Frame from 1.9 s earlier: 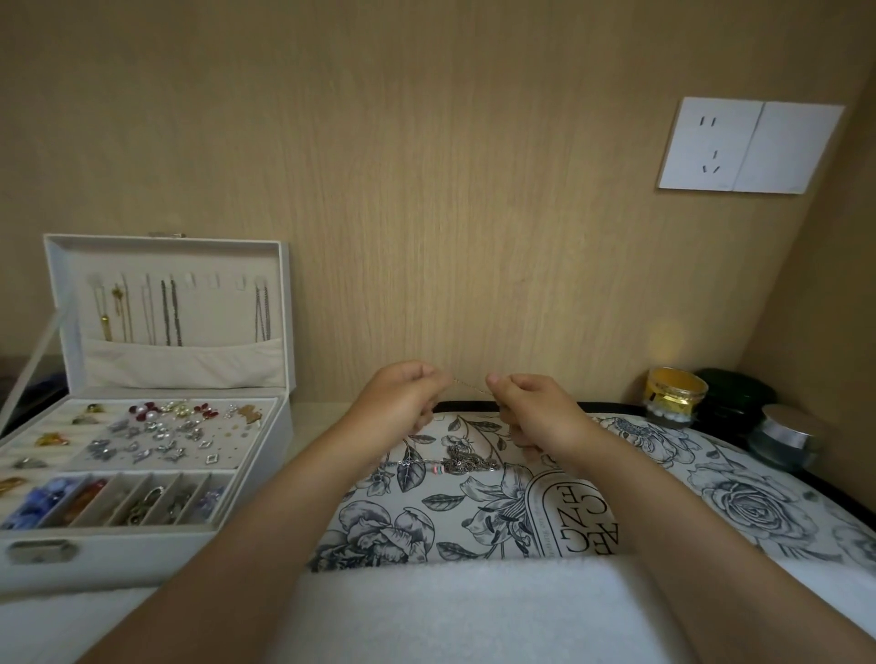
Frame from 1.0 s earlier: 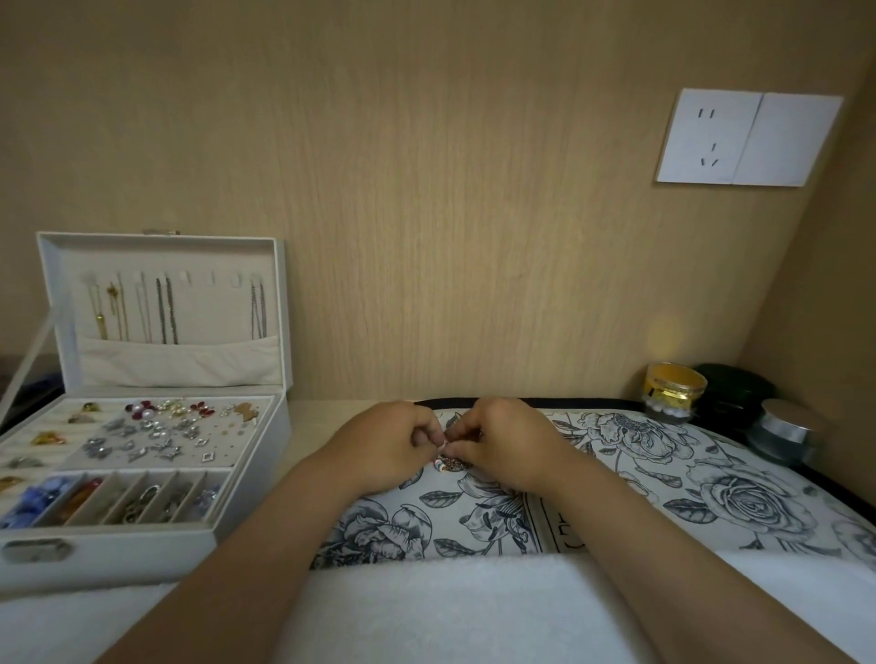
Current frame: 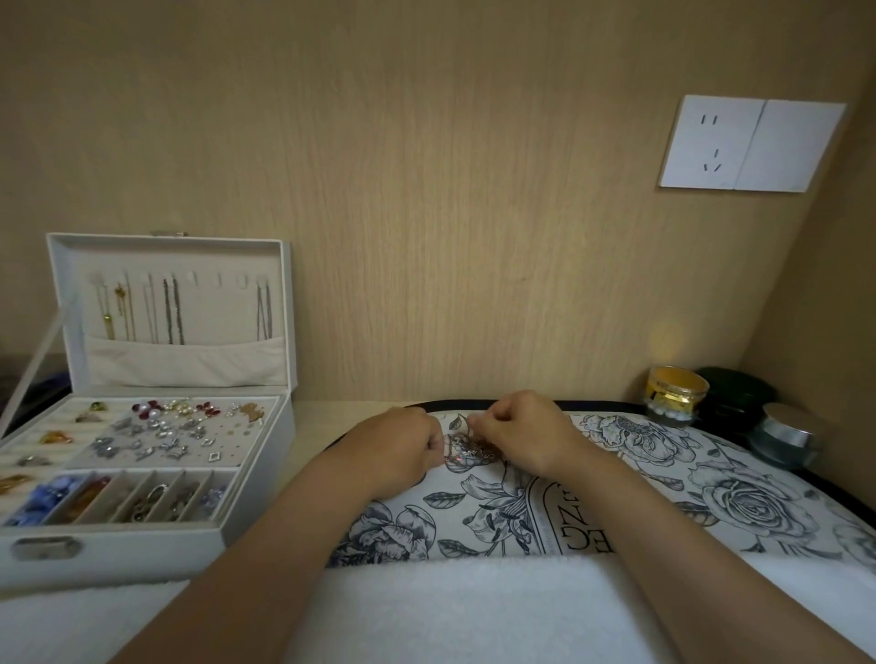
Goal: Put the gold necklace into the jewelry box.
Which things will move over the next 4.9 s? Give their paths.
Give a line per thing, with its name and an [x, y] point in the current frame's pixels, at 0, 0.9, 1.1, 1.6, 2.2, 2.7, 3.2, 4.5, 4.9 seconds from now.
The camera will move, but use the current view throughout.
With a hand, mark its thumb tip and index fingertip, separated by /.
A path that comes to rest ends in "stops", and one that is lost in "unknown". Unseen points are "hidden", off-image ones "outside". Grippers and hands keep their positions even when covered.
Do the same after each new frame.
tangled gold and silver necklaces: [468, 449] [467, 445] [461, 447] [459, 449] [469, 461] [467, 447] [463, 432] [469, 415] [464, 411]
left hand: [446, 451]/[438, 460] [395, 456]/[383, 467] [379, 450]/[373, 463] [436, 452]/[434, 457] [469, 448]/[477, 443] [446, 403]/[451, 412] [441, 390]/[450, 404] [436, 375]/[444, 403] [421, 364]/[436, 381]
right hand: [470, 417]/[479, 440] [534, 385]/[526, 400] [543, 428]/[545, 435] [484, 463]/[487, 463] [480, 454]/[482, 458] [494, 454]/[493, 454] [469, 412]/[461, 413] [469, 403]/[476, 409] [470, 391]/[462, 395]

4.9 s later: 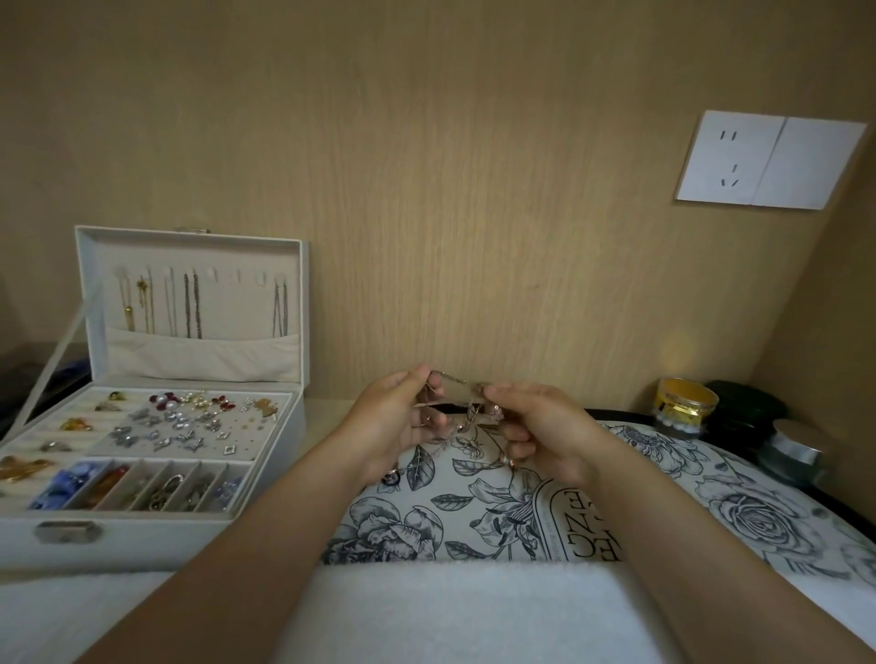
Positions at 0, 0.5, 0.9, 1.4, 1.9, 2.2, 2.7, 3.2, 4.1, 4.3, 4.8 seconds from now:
tangled gold and silver necklaces: [474, 415] [467, 421] [463, 404] [472, 415] [426, 451] [454, 451] [468, 446] [475, 449] [467, 449] [466, 448] [474, 443]
left hand: [433, 367]/[447, 384] [431, 367]/[438, 387] [431, 367]/[443, 379] [413, 359]/[414, 376] [443, 368]/[464, 375] [453, 360]/[447, 383] [425, 362]/[421, 393] [408, 380]/[421, 395] [462, 417]/[472, 423] [452, 406]/[463, 414] [467, 406]/[464, 420]
right hand: [481, 395]/[472, 399] [471, 414]/[490, 418] [491, 385]/[504, 391] [486, 407]/[505, 404] [486, 410]/[478, 396] [446, 420]/[438, 421] [466, 415]/[467, 421] [479, 424]/[474, 426] [470, 415]/[462, 416] [466, 429]/[467, 425] [472, 404]/[484, 425]

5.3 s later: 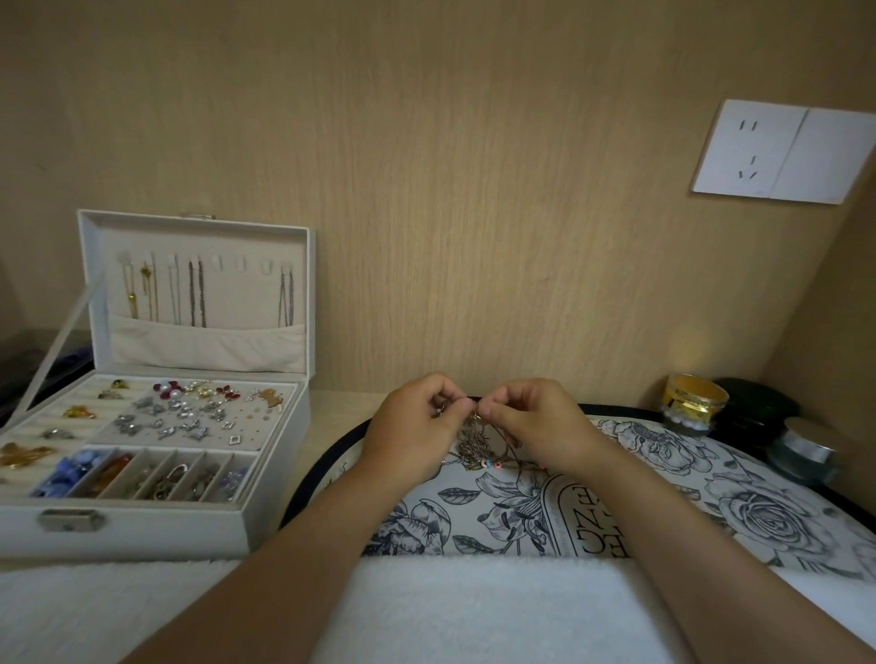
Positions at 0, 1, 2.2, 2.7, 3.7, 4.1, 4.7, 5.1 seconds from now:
left hand: [469, 399]/[467, 406] [468, 405]/[475, 405] [481, 406]/[476, 396] [452, 376]/[461, 383] [439, 373]/[449, 388] [437, 377]/[450, 390] [477, 386]/[449, 401] [472, 400]/[442, 388]
right hand: [479, 405]/[476, 415] [475, 413]/[472, 420] [479, 387]/[480, 419] [479, 393]/[487, 423] [466, 411]/[460, 408] [469, 424]/[480, 411] [471, 405]/[468, 402] [478, 393]/[471, 400]

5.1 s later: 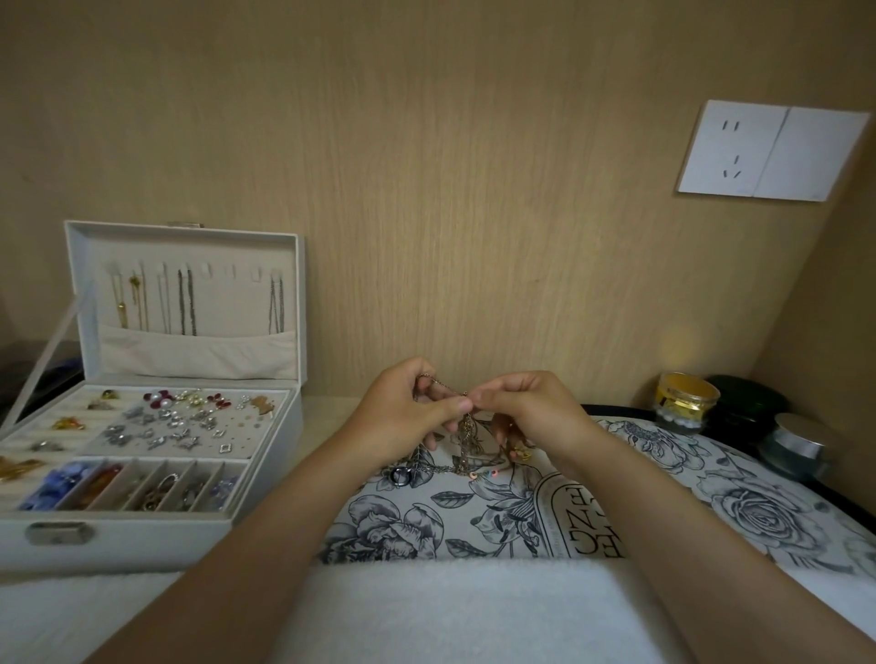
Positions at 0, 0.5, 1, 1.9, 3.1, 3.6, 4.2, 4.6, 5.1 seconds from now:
tangled gold and silver necklaces: [469, 444] [467, 441] [490, 422] [489, 436] [452, 443] [432, 448] [466, 446] [465, 447] [473, 450]
left hand: [464, 403]/[433, 392] [446, 373]/[421, 393] [422, 381]/[431, 402] [407, 369]/[394, 396] [452, 424]/[456, 437] [423, 403]/[426, 412] [404, 451]/[390, 468] [456, 461]/[447, 449] [426, 468]/[432, 468]
right hand: [469, 396]/[463, 403] [470, 416]/[471, 420] [514, 377]/[492, 387] [491, 400]/[491, 392] [452, 425]/[437, 423] [430, 458]/[425, 429] [514, 465]/[541, 468] [484, 465]/[491, 461] [517, 401]/[499, 406]

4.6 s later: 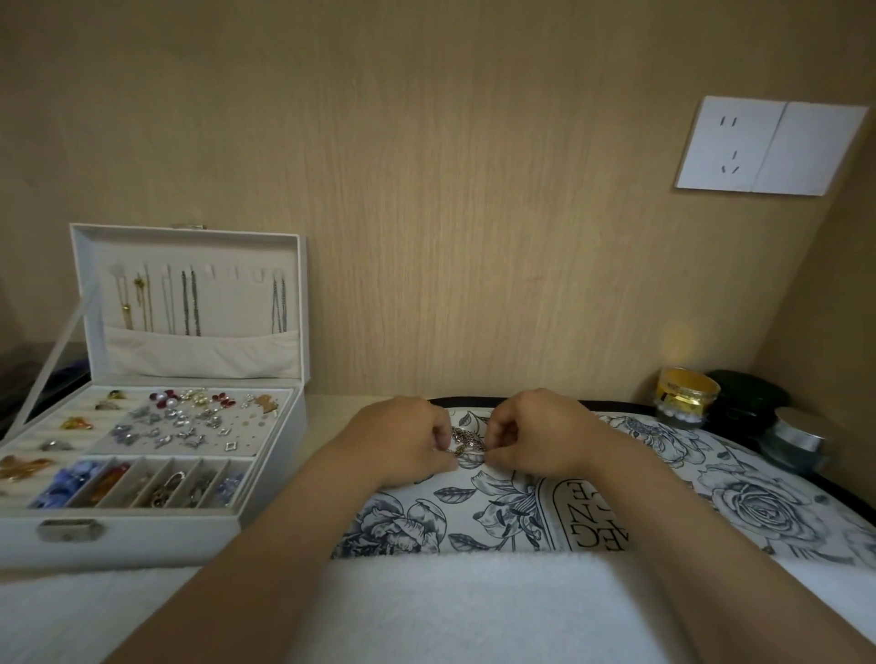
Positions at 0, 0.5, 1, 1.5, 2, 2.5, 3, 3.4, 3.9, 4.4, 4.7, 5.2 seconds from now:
tangled gold and silver necklaces: [467, 444] [474, 446] [490, 439] [474, 453] [452, 454] [460, 448] [468, 446] [469, 453] [463, 438] [480, 438] stops
left hand: [458, 457]/[449, 446] [428, 464]/[434, 465] [488, 419]/[487, 427] [480, 430]/[481, 442] [417, 416]/[425, 409] [431, 422]/[437, 410] [460, 461]/[447, 453] [425, 472]/[424, 462] [441, 428]/[444, 438] [464, 403]/[466, 408] [453, 400]/[456, 418] [450, 398]/[453, 419]
right hand: [486, 461]/[493, 457] [518, 397]/[500, 402] [503, 354]/[513, 338] [530, 374]/[512, 366] [482, 414]/[471, 380] [500, 470]/[504, 471] [485, 450]/[490, 460] [511, 458]/[503, 455] [469, 443]/[470, 449] [479, 382]/[472, 411] [471, 388]/[467, 422] [469, 391]/[462, 416]

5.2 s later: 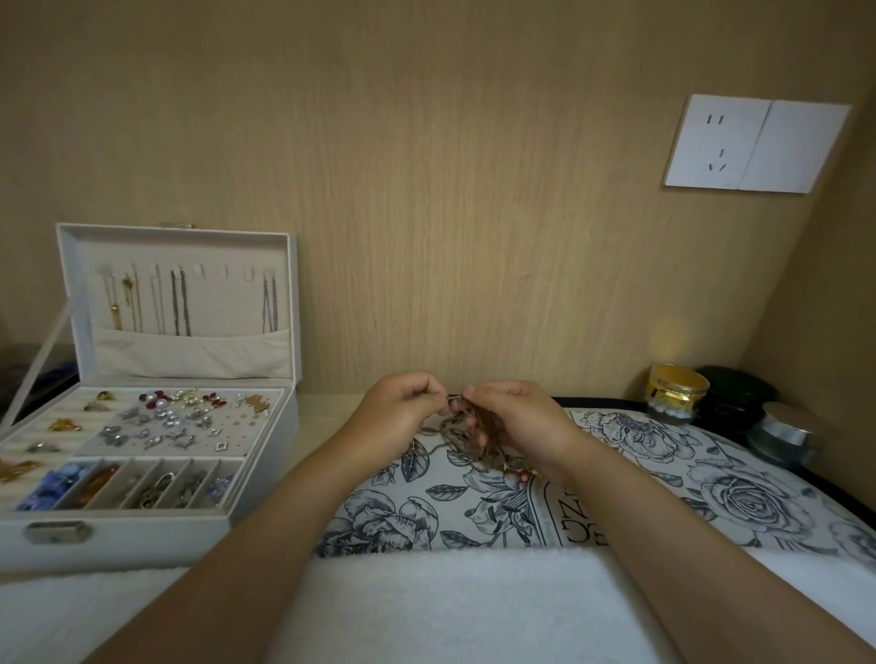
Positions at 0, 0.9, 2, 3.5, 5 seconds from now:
left hand: [441, 396]/[444, 417] [421, 377]/[430, 378] [429, 395]/[433, 421] [445, 389]/[449, 398] [455, 407]/[453, 405]
right hand: [460, 389]/[453, 414] [465, 410]/[457, 414] [469, 415]/[459, 414] [455, 393]/[458, 419] [456, 407]/[455, 424]

